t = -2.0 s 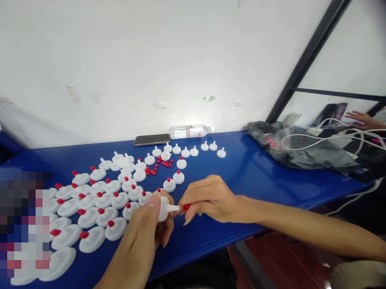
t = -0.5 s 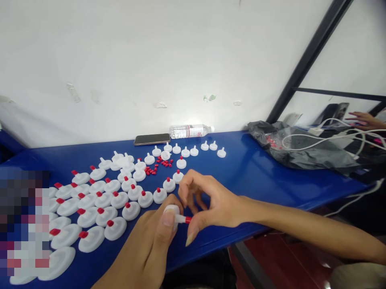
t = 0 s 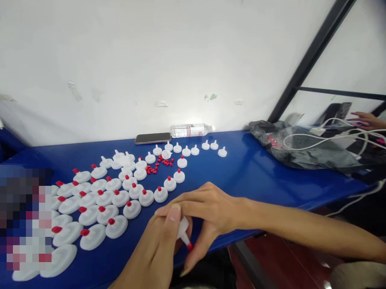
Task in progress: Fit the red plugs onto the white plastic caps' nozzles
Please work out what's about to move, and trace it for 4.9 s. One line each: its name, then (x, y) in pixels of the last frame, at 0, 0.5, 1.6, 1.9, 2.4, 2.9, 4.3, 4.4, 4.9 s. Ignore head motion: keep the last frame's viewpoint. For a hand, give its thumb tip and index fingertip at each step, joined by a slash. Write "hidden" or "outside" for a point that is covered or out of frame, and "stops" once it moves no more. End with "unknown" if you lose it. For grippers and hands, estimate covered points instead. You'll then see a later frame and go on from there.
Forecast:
white plastic nozzle cap: (182, 229) (173, 205) (176, 197) (176, 195) (179, 193) (183, 196) (179, 194) (180, 196) (183, 197)
small red plug: (190, 246) (183, 218) hidden hidden (168, 197) (170, 201) (165, 197) (166, 198) (168, 202)
left hand: (183, 199)/(187, 243) (163, 192)/(181, 213) (185, 204)/(182, 190) (178, 195)/(177, 186) (165, 192)/(177, 190) (170, 194)/(183, 191) (167, 202)/(165, 209) (163, 205)/(165, 212) (157, 208)/(167, 218)
right hand: (182, 284)/(160, 218) (176, 236)/(171, 200) (178, 208)/(177, 196) (177, 192)/(173, 195) (181, 202)/(169, 185) (188, 199)/(175, 189) (178, 206)/(170, 187) (180, 207)/(170, 188) (183, 205)/(170, 188)

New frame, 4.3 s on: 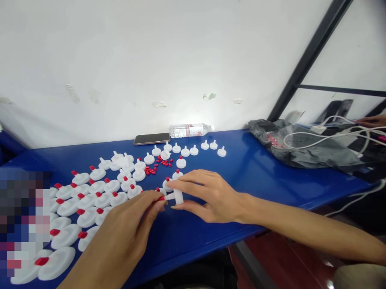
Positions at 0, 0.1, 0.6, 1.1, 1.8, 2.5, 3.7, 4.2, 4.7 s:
white plastic nozzle cap: (177, 195) (178, 197) (181, 199) (179, 197) (178, 198) (178, 200) (190, 167) stops
small red plug: (163, 198) (164, 199) (166, 203) (165, 202) (167, 204) (167, 205) (191, 163) stops
left hand: (165, 203)/(164, 210) (161, 206)/(163, 214) (155, 210)/(165, 219) (165, 208)/(167, 215) (169, 210)/(166, 219) (170, 208)/(168, 220) (175, 216)/(176, 230) (179, 219)/(179, 233) (180, 212)/(178, 226)
right hand: (176, 207)/(168, 188) (177, 209)/(168, 189) (181, 206)/(167, 189) (177, 211)/(168, 189) (177, 209)/(167, 192) (176, 213)/(165, 194) (187, 173)/(192, 164) (184, 176)/(189, 163) (219, 142)/(226, 147)

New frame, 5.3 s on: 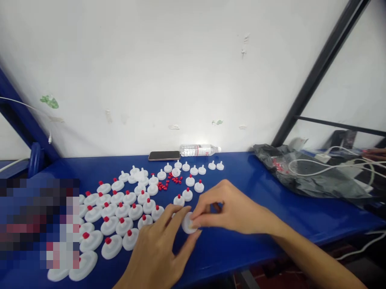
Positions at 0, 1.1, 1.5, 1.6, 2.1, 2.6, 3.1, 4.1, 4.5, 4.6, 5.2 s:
white plastic nozzle cap: (189, 224) (185, 217) (182, 212) (182, 210) (186, 216) (188, 223) (191, 226) (203, 208) stops
white plastic nozzle cap: (220, 166) (220, 166) (220, 166) (220, 166) (220, 166) (220, 166) (220, 166) (220, 166) (221, 165) (217, 172) (187, 215)
small red plug: hidden hidden (197, 201) (195, 200) (195, 209) (197, 215) (199, 210) (204, 201) stops
left hand: (193, 228)/(192, 206) (185, 223)/(191, 201) (184, 217)/(185, 196) (184, 217)/(186, 197) (189, 223)/(190, 199) (193, 230)/(193, 210) (196, 233)/(195, 210) (188, 227)/(197, 220) (190, 227)/(195, 209) (192, 228)/(193, 202) (186, 220)/(189, 200)
right hand: (193, 231)/(193, 227) (184, 168)/(183, 170) (199, 199)/(197, 203) (197, 203)/(195, 202) (195, 205)/(195, 206) (197, 211)/(201, 227) (198, 213)/(208, 231) (222, 154)/(222, 155) (220, 163)/(222, 165) (217, 168)/(218, 168) (186, 177)/(185, 178)

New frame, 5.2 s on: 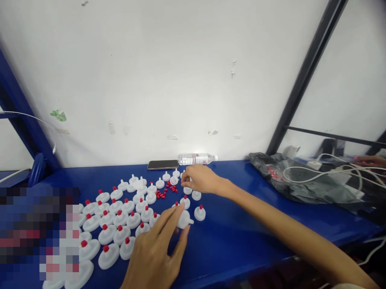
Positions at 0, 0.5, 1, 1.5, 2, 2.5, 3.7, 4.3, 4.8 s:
white plastic nozzle cap: (184, 219) (184, 219) (172, 218) (173, 216) (175, 215) (174, 215) (191, 189) (209, 198) (209, 198)
small red plug: hidden hidden (187, 187) (185, 200) (185, 200) (183, 208) hidden (212, 191) (212, 191)
left hand: (183, 225)/(186, 205) (182, 226)/(189, 206) (178, 218)/(174, 203) (180, 217)/(176, 204) (181, 219)/(176, 204) (180, 218)/(177, 203) (180, 221)/(178, 202) (178, 223)/(183, 217) (182, 225)/(184, 217)
right hand: (184, 184)/(183, 186) (178, 190)/(178, 191) (186, 188)/(188, 187) (186, 207)/(180, 200) (188, 205)/(186, 202) (184, 214)/(186, 209) (195, 182)/(212, 194) (213, 164)/(213, 164) (208, 167)/(207, 169)

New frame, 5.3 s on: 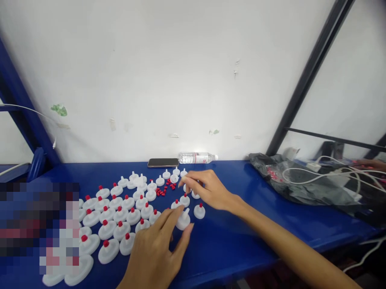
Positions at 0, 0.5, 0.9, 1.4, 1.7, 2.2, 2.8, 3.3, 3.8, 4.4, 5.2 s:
white plastic nozzle cap: (183, 220) (182, 222) (179, 217) (178, 212) (176, 212) (177, 215) (178, 220) (177, 221) (179, 218) (212, 186) (212, 186)
white plastic nozzle cap: (201, 176) (201, 176) (201, 176) (201, 176) (201, 176) (201, 176) (201, 176) (201, 176) (201, 176) (201, 176) (172, 210)
small red plug: hidden hidden (180, 183) (186, 205) (185, 206) hidden hidden hidden hidden (214, 180) (214, 180)
left hand: (188, 223)/(185, 206) (189, 225)/(187, 210) (182, 219)/(181, 203) (178, 215)/(174, 196) (178, 215)/(176, 200) (183, 218)/(180, 205) (183, 223)/(183, 212) (182, 224)/(184, 214) (187, 225)/(182, 203) (182, 227)/(189, 220) (174, 217)/(173, 195)
right hand: (183, 182)/(179, 189) (176, 187)/(176, 190) (181, 186)/(180, 185) (186, 208)/(184, 205) (185, 212)/(185, 206) (183, 208)/(196, 215) (182, 216)/(189, 222) (185, 216)/(185, 221) (188, 209)/(195, 217) (208, 168)/(220, 179) (177, 202)/(177, 201)

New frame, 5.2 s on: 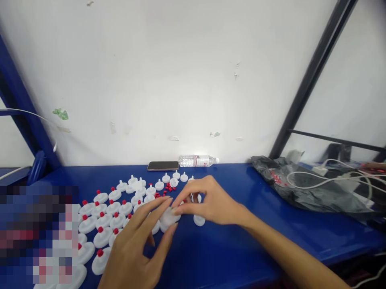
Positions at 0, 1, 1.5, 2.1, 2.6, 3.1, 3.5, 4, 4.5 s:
white plastic nozzle cap: (168, 218) (121, 205) (135, 206) (132, 203) (131, 215) (132, 217) (131, 222) (135, 217) (137, 218)
small red plug: hidden hidden (145, 187) (143, 197) hidden hidden hidden hidden hidden
left hand: (171, 225)/(170, 202) (134, 205)/(129, 195) (147, 209)/(138, 194) (144, 209)/(134, 187) (150, 211)/(148, 200) (154, 218)/(150, 203) (147, 227)/(138, 248) (152, 217)/(152, 209) (147, 221)/(145, 202)
right hand: (174, 209)/(175, 208) (179, 185)/(177, 191) (144, 192)/(142, 190) (142, 198)/(141, 197) (139, 204)/(143, 207) (138, 201)/(159, 216) (139, 202)/(156, 223) (144, 196)/(156, 218) (145, 201)/(153, 219)

